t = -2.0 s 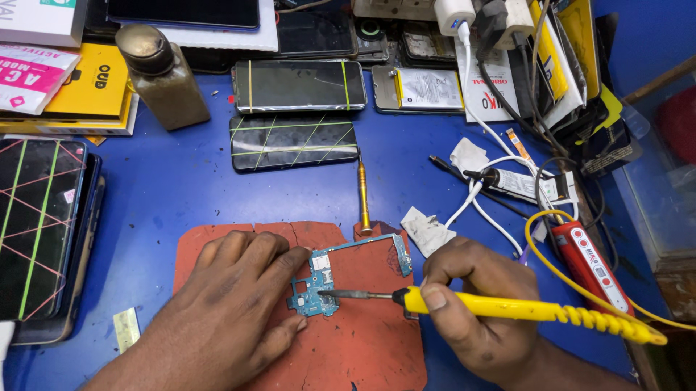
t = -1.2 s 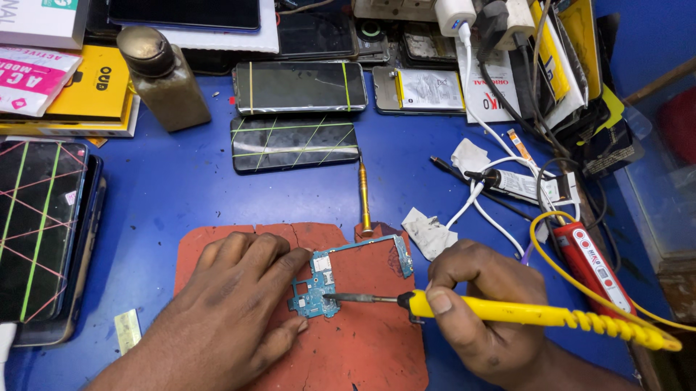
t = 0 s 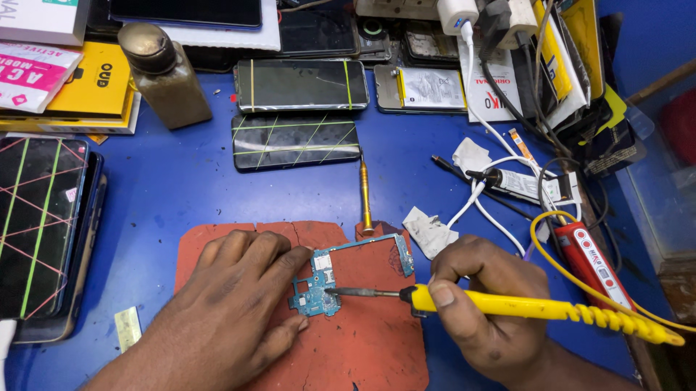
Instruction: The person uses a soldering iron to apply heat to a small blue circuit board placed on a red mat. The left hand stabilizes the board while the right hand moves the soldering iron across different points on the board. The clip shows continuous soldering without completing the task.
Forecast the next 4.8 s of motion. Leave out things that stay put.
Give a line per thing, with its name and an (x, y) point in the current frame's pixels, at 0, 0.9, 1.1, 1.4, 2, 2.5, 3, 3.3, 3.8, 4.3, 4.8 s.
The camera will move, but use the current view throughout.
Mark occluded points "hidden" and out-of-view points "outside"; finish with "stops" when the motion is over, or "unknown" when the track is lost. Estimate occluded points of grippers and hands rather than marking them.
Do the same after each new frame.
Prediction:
yellow soldering iron: (502, 305) (497, 306) (497, 306) (498, 306) (496, 305) (492, 305) (488, 306) (496, 306) (491, 308) stops

